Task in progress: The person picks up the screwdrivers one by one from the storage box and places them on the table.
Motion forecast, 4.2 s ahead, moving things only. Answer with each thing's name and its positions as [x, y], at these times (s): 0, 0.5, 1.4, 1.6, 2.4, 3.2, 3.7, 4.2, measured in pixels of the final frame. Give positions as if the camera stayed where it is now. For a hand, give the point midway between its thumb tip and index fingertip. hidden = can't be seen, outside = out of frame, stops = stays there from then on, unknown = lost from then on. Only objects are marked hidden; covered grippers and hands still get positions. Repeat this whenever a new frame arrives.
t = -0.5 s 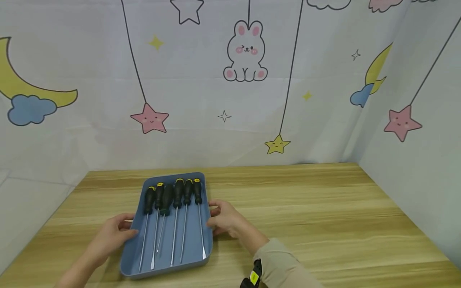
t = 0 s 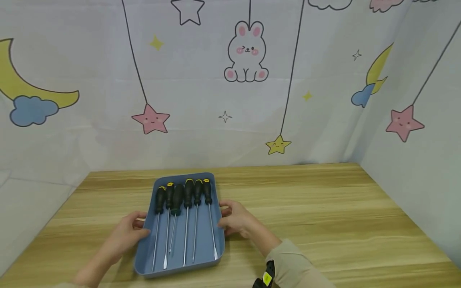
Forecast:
blue plastic storage tray: [181, 223] [193, 221] [216, 220] [219, 220] [232, 220] stops
dark green-handled flathead screwdriver: [175, 213] [186, 210] [207, 211] [210, 212] [221, 210] stops
left hand: [147, 223] [157, 220] [179, 219] [182, 219] [195, 218] stops
right hand: [214, 213] [223, 212] [244, 213] [248, 214] [259, 214] stops

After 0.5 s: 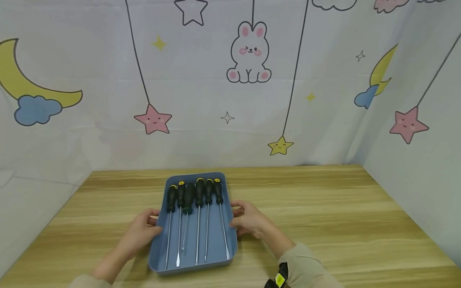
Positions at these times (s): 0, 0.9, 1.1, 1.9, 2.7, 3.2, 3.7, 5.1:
blue plastic storage tray: [195, 222] [217, 221] [221, 222] [233, 221] stops
dark green-handled flathead screwdriver: [187, 211] [208, 212] [211, 213] [223, 211] stops
left hand: [159, 220] [181, 220] [184, 220] [197, 219] stops
right hand: [225, 213] [246, 214] [249, 215] [261, 215] [263, 214] [263, 214] [264, 214] [256, 190]

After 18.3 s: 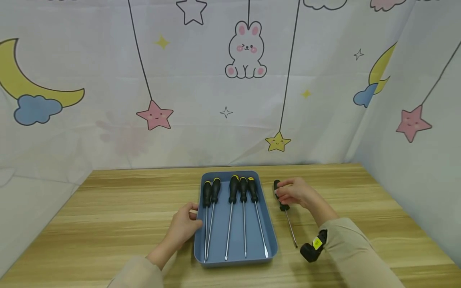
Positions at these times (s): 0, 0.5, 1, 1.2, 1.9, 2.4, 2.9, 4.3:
right hand: [271, 187] [264, 185] [255, 183] [251, 182] [242, 183] [234, 184] [228, 183] [211, 188]

